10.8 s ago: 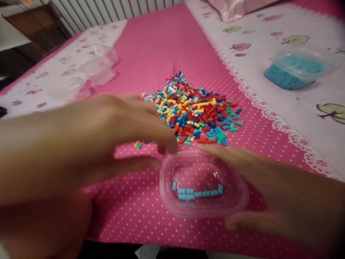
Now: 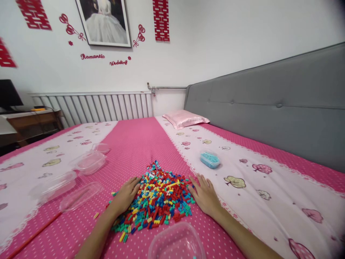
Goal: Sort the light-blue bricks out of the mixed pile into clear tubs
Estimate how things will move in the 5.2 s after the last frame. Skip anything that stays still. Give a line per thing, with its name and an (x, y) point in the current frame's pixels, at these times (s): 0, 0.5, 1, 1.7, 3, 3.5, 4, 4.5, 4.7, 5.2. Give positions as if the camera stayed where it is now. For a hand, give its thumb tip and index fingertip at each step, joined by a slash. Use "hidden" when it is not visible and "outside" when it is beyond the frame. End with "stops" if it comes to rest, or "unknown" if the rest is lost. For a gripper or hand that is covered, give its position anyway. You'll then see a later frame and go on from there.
left hand: (140, 184)/(141, 178) (140, 184)/(141, 178) (141, 183)/(142, 178) (141, 184)/(143, 180) (140, 184)/(143, 180) (140, 183)/(143, 179) (140, 184)/(143, 180) (141, 184)/(144, 181) (142, 184)/(145, 182) (141, 184)/(142, 187)

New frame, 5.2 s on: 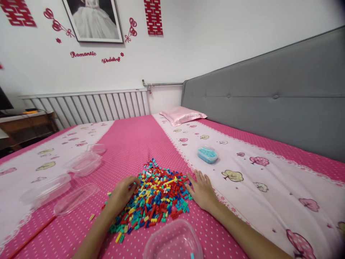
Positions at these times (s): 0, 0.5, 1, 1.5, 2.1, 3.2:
left hand: (136, 183)/(139, 187) (137, 181)/(138, 178) (134, 181)/(138, 181) (132, 185)/(137, 182) (139, 180)/(141, 180) (195, 247)/(185, 257)

